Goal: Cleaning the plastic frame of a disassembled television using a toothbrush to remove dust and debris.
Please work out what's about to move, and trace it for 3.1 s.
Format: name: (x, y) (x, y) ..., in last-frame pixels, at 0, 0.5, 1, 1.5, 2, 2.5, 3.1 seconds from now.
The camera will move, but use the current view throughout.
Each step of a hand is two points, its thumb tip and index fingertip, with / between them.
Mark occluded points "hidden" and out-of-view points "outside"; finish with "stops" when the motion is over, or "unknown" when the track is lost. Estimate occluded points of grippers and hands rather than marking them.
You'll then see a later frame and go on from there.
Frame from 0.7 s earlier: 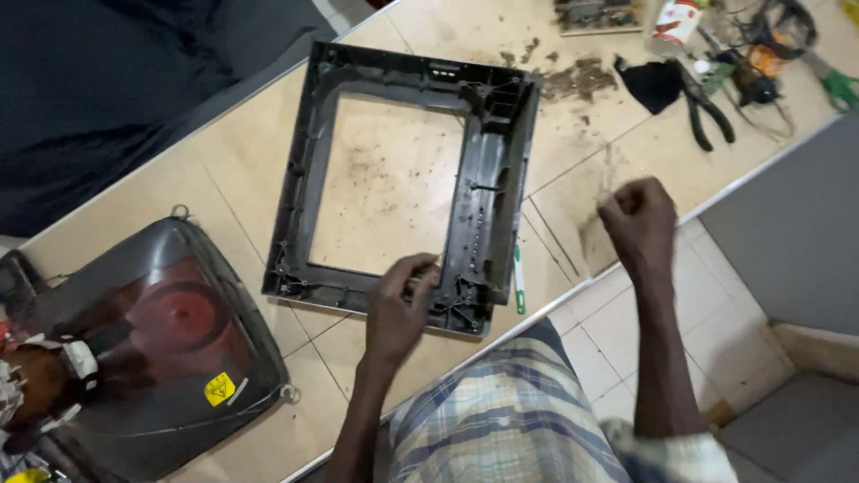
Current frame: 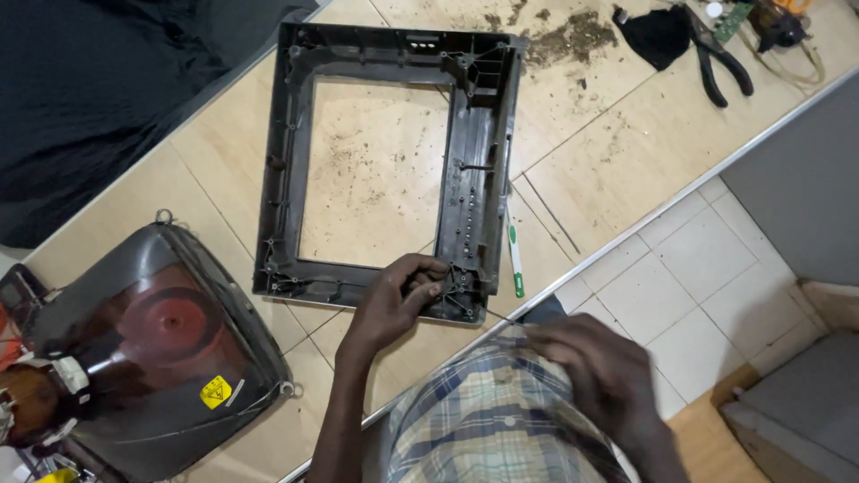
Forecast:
thin metal rod: (507, 319) (471, 310) (473, 301) (465, 306) (452, 306) (473, 288) (454, 306)
right hand: (556, 349)/(531, 332) (495, 323)/(479, 316) (499, 312)/(486, 308) (489, 334)/(479, 319) (466, 330)/(462, 311) (487, 327)/(478, 310) (469, 331)/(464, 313)

